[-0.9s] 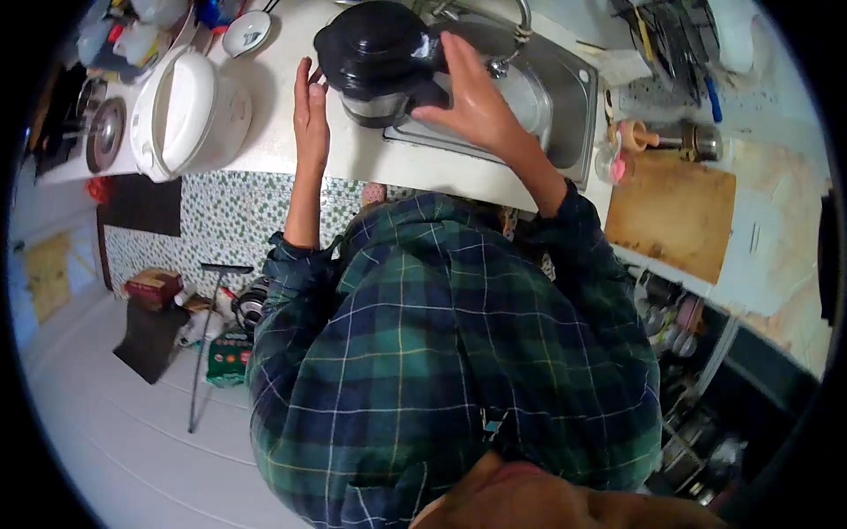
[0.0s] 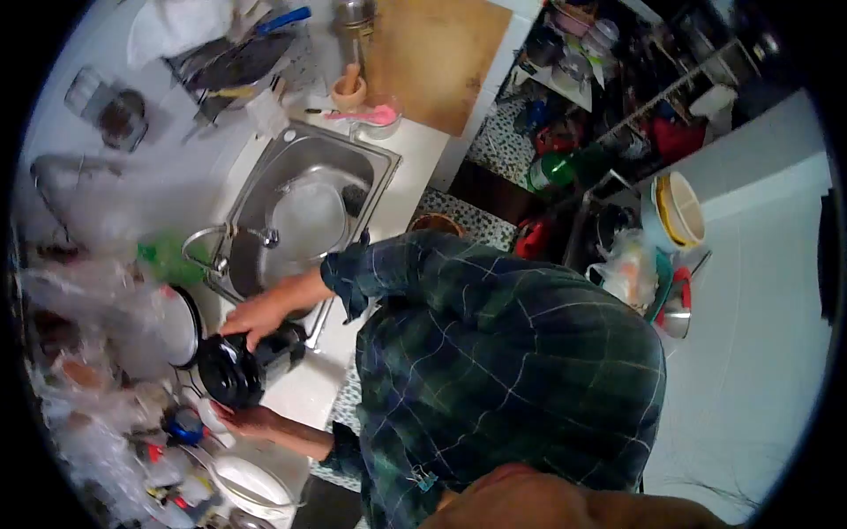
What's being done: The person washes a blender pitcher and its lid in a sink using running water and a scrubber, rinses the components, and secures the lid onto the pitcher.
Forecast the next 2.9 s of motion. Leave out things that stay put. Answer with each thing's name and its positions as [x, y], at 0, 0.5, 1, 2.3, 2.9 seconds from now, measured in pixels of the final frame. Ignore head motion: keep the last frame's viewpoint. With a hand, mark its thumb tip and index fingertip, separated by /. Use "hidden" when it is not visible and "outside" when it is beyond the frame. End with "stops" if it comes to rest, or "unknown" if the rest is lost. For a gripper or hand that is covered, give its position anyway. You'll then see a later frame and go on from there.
blender pitcher with black lid: [249, 366] [246, 361] [241, 375] [234, 376] [251, 355]
left hand: [218, 417]/[209, 397] [253, 418]/[253, 412] [282, 336]/[273, 335] [229, 437]/[230, 417] [202, 390]/[212, 350]
right hand: [254, 355]/[228, 335] [254, 346]/[229, 333] [246, 344]/[222, 333] [273, 366]/[273, 345] [304, 371]/[306, 350]

